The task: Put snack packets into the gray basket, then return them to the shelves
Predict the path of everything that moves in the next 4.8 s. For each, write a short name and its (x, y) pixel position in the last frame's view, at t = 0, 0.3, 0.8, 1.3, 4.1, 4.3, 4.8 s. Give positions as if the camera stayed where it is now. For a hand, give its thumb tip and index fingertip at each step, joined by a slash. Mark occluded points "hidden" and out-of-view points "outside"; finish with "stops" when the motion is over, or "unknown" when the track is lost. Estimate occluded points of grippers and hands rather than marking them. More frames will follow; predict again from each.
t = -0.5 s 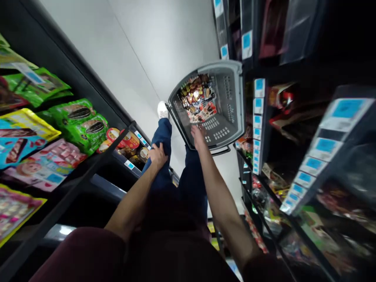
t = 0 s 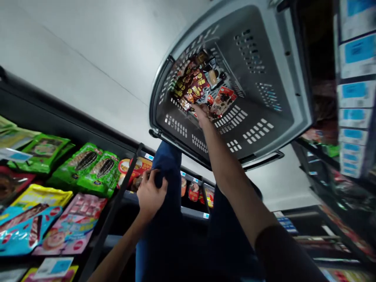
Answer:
bunch of maroon snack packets: (194, 85) (191, 83) (190, 80) (189, 75) hidden hidden hidden
left hand: (163, 177)/(160, 171) (161, 176)/(160, 169) (157, 175)/(158, 169) (156, 176)/(157, 170) unknown

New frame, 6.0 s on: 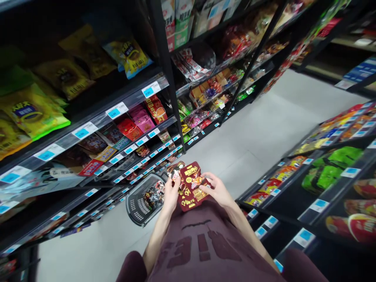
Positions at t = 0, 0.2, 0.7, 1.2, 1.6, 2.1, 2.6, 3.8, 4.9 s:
bunch of maroon snack packets: (189, 186) (188, 188) (185, 192) (184, 193) (186, 192) (184, 193) (188, 191) (197, 189) (175, 177)
left hand: (179, 177)/(180, 174) (177, 177)/(176, 171) (177, 181)/(170, 174) (179, 185)/(177, 175) (178, 186)/(180, 175) (186, 185)/(181, 176) (191, 188)/(174, 168) (201, 205)/(193, 181) (180, 184)/(180, 179)
right hand: (200, 187)/(201, 177) (206, 182)/(208, 172) (210, 178)/(213, 169) (205, 178)/(209, 176) (199, 185)/(193, 190) (195, 184)/(190, 190) (186, 175)/(183, 172) (198, 197)/(191, 180) (183, 178)/(182, 174)

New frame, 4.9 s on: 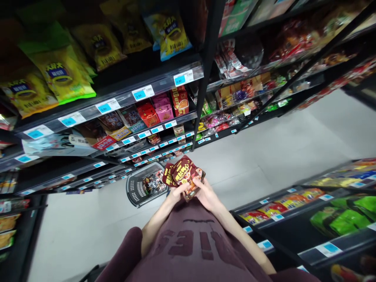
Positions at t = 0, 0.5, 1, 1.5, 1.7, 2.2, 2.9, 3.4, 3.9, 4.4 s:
bunch of maroon snack packets: (184, 175) (180, 182) (181, 182) (176, 181) (180, 180) (186, 186) (186, 184) (189, 184) (183, 183) (186, 185)
left hand: (188, 184)/(189, 178) (180, 184)/(183, 180) (175, 184)/(178, 180) (173, 183)/(179, 174) (178, 183)/(182, 175) (187, 188)/(188, 175) (180, 183)/(187, 180) (179, 182)/(186, 175) (173, 178)/(186, 175) (182, 185)/(186, 184)
right hand: (194, 179)/(192, 175) (190, 190)/(191, 185) (191, 185)/(188, 188) (200, 186)/(198, 183) (191, 186)/(189, 186) (196, 186)/(192, 181) (192, 189)/(191, 183) (196, 188)/(195, 182) (200, 184)/(198, 179) (192, 188)/(190, 182)

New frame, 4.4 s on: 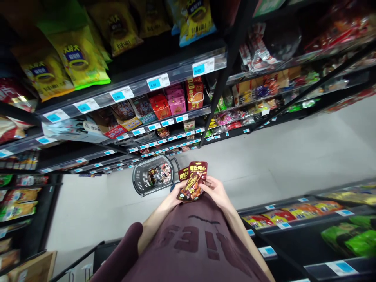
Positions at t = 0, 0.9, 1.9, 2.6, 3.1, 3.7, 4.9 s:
bunch of maroon snack packets: (193, 182) (188, 180) (200, 184) (189, 189) (179, 184) (168, 180) (128, 202)
left hand: (189, 181)/(193, 181) (185, 182)/(188, 176) (207, 195)/(199, 168) (187, 183)/(192, 175) (177, 187)/(185, 184) (164, 174)/(180, 179) (127, 215)/(145, 203)
right hand: (200, 185)/(198, 179) (198, 182)/(194, 177) (198, 186)/(194, 183) (196, 176)/(196, 169) (177, 170)/(178, 166) (167, 170)/(169, 159) (121, 210)/(111, 201)

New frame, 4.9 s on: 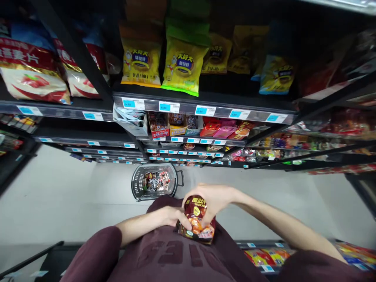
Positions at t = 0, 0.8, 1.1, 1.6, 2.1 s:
bunch of maroon snack packets: (196, 217) (215, 187) (221, 177) (223, 178) (228, 182)
left hand: (190, 231)/(202, 221) (212, 195)/(220, 190) (219, 184)/(225, 177) (222, 188)/(226, 173) (226, 191)/(229, 179)
right hand: (204, 228)/(186, 212) (222, 194)/(209, 183) (223, 181)/(213, 174) (223, 182)/(213, 178) (230, 186)/(217, 182)

